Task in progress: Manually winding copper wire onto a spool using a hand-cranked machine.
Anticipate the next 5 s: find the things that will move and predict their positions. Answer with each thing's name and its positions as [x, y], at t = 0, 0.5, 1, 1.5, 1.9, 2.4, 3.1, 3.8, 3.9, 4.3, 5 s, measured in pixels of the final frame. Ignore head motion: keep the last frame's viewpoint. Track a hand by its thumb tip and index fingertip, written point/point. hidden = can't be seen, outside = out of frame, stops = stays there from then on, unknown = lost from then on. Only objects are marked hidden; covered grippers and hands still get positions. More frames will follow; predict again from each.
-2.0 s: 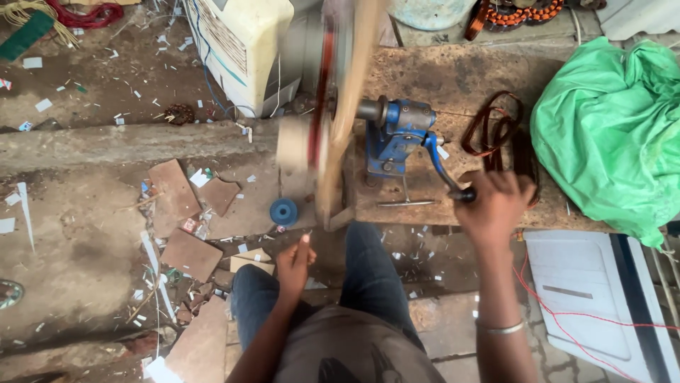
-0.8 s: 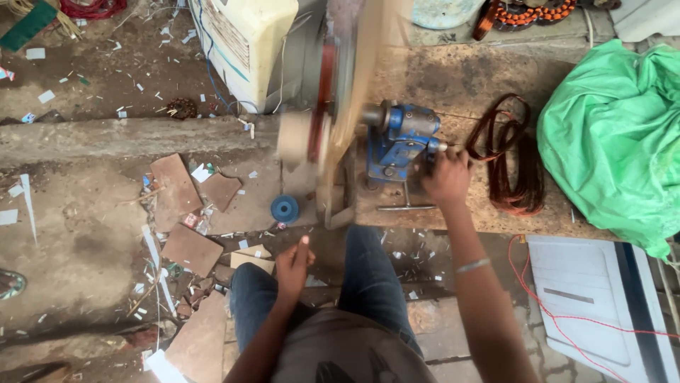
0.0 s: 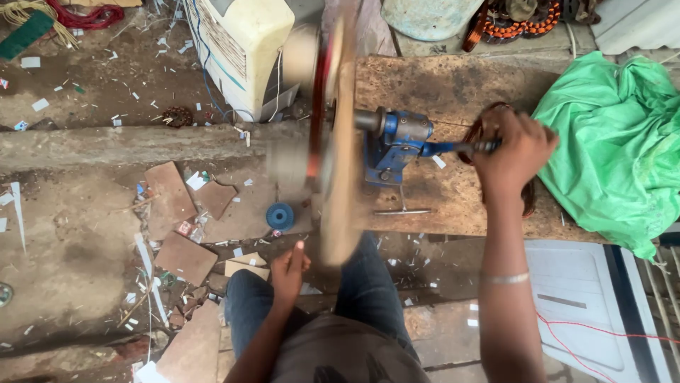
blue crank with black handle: [457, 147] [433, 112] [421, 169] [449, 168] [448, 115] [428, 151] [444, 175] [434, 117] [430, 149] [420, 170] [453, 127]
wooden winding frame with two spools: [342, 122] [339, 122] [340, 122] [347, 131] [341, 125] [344, 132] [342, 115] [349, 119] [349, 135] [342, 122] [342, 120]
copper wire coil: [318, 112] [316, 112] [316, 110] [321, 120] [318, 121] [320, 133] [323, 99] [324, 109] [322, 120] [318, 112] [322, 105]
right hand: [496, 124]/[489, 124] [435, 118]/[445, 77] [414, 183]/[422, 177] [477, 164]/[473, 149] [484, 103]/[474, 74] [418, 160]/[427, 141] [469, 184]/[462, 174] [442, 123]/[440, 95] [418, 147]/[429, 126] [422, 191]/[426, 186] [480, 104]/[480, 105]

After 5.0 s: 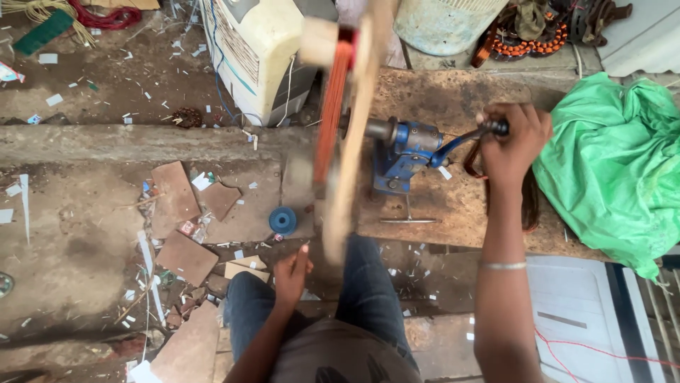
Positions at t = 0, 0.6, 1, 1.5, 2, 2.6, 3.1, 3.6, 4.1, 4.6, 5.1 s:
blue crank with black handle: [462, 139] [432, 162] [432, 190] [462, 146] [440, 144] [434, 193] [460, 137] [435, 155] [434, 189] [458, 142] [436, 156]
copper wire coil: [333, 112] [329, 112] [330, 113] [325, 129] [331, 118] [326, 131] [326, 111] [327, 125] [328, 112] [329, 103] [324, 124]
right hand: [489, 118]/[489, 119] [428, 173]/[435, 154] [437, 213]/[442, 212] [480, 118]/[500, 121] [446, 154]/[457, 122] [450, 215]/[455, 214] [486, 106]/[495, 112] [429, 158]/[440, 128] [447, 213]/[445, 204] [493, 127]/[482, 104] [433, 146]/[436, 133]

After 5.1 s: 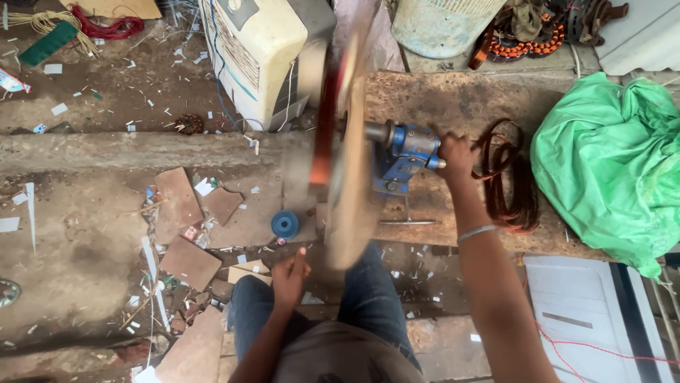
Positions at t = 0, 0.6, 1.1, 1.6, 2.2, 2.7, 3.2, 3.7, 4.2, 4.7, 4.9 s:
blue crank with black handle: [437, 157] [442, 196] [450, 129] [431, 177] [465, 170] [440, 146] [435, 169] [435, 198] stops
copper wire coil: [324, 128] [333, 115] [323, 111] [325, 139] [323, 127] [328, 128] [331, 109] [326, 120] [323, 119] [329, 110] [321, 133]
left hand: [302, 251]/[306, 271] [302, 250]/[306, 271] [304, 253]/[307, 272] [303, 250]/[306, 270] [303, 258]/[307, 276] [304, 253]/[307, 278] [312, 213]/[310, 232] [310, 210]/[321, 226] [309, 235]/[320, 249] [309, 243]/[319, 263] [313, 226]/[318, 252]
right hand: [434, 148]/[437, 134] [456, 210]/[458, 195] [459, 105]/[477, 87] [414, 192]/[433, 170] [483, 166]/[490, 165] [438, 138]/[448, 123] [431, 183]/[438, 170] [395, 230]/[406, 185] [471, 255]/[457, 176] [455, 227]/[465, 196] [378, 182]/[369, 165]

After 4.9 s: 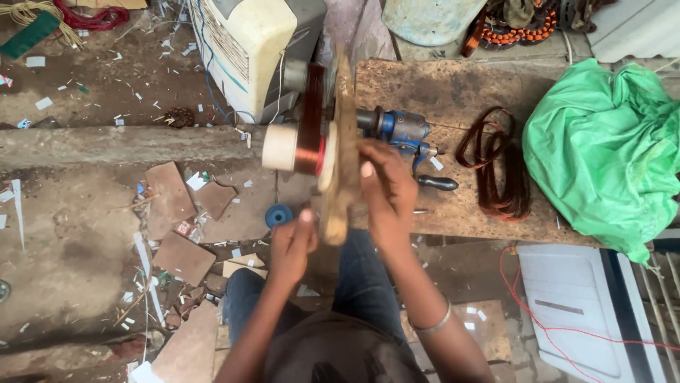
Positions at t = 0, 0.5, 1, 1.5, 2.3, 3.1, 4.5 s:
wooden winding frame with two spools: [342, 130] [350, 123] [368, 16] [352, 73] [333, 143] [329, 123] [339, 135]
copper wire coil: [311, 122] [312, 127] hidden hidden hidden hidden [311, 139]
left hand: [305, 216]/[310, 242] [320, 151]/[328, 109] [304, 92]/[303, 71] [305, 124]/[309, 79] [289, 93]/[290, 78] [284, 95]/[284, 84] [283, 98]/[270, 142]
right hand: [368, 168]/[359, 151] [409, 95]/[408, 94] [322, 94]/[298, 52] [319, 82]/[316, 57] [315, 75]/[304, 54] [313, 99]/[298, 71] [392, 314]/[381, 306]

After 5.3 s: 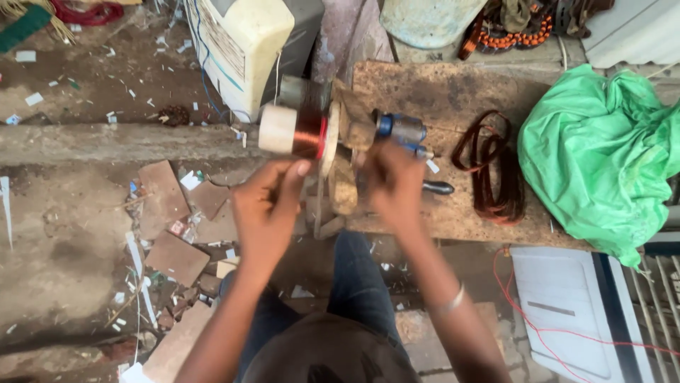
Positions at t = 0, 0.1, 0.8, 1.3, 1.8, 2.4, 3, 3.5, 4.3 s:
wooden winding frame with two spools: [342, 136] [342, 136] [350, 127] [349, 101] [347, 90] [350, 92] [356, 91] [351, 102] [351, 102]
copper wire coil: [309, 128] [309, 129] [312, 122] [302, 98] [292, 100] [285, 96] [288, 95] [259, 202] [316, 268]
left hand: [301, 166]/[305, 167] [304, 168]/[307, 172] [300, 35]/[331, 83] outside/[288, 66] [309, 15]/[302, 63] [301, 8]/[294, 50] outside/[297, 38] [208, 134]/[230, 180] [313, 247]/[315, 242]
right hand: [377, 164]/[370, 172] [368, 183]/[361, 186] [271, 201]/[313, 146] [274, 196]/[305, 129] [304, 144]/[282, 141] [286, 148]/[275, 143] [290, 149]/[279, 136] [311, 212]/[311, 196] [331, 247]/[326, 239]

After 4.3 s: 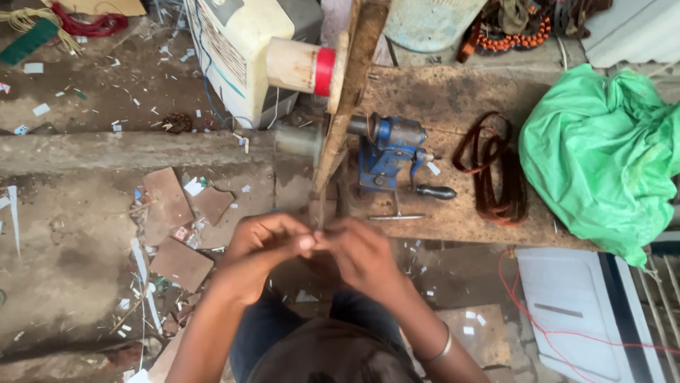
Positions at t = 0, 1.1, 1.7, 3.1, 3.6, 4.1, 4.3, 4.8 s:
blue crank with black handle: [422, 189] [422, 189] [422, 189] [422, 189] [422, 189] [422, 189] [416, 170] [419, 171]
copper wire coil: [313, 266] [322, 255] [316, 267] [300, 209] [388, 167] [492, 159] stops
left hand: [310, 245]/[313, 241] [312, 214]/[318, 209] [298, 210]/[309, 200] [251, 195]/[240, 176] [234, 136]/[258, 127] [276, 116]/[245, 77] [295, 96]/[274, 49] [296, 236]/[308, 249]
right hand: [328, 245]/[322, 237] [331, 202]/[335, 200] [335, 210]/[316, 198] [332, 231]/[331, 232] [479, 214]/[465, 219] [446, 204]/[464, 193] [398, 194]/[415, 182] [418, 186]/[427, 162]

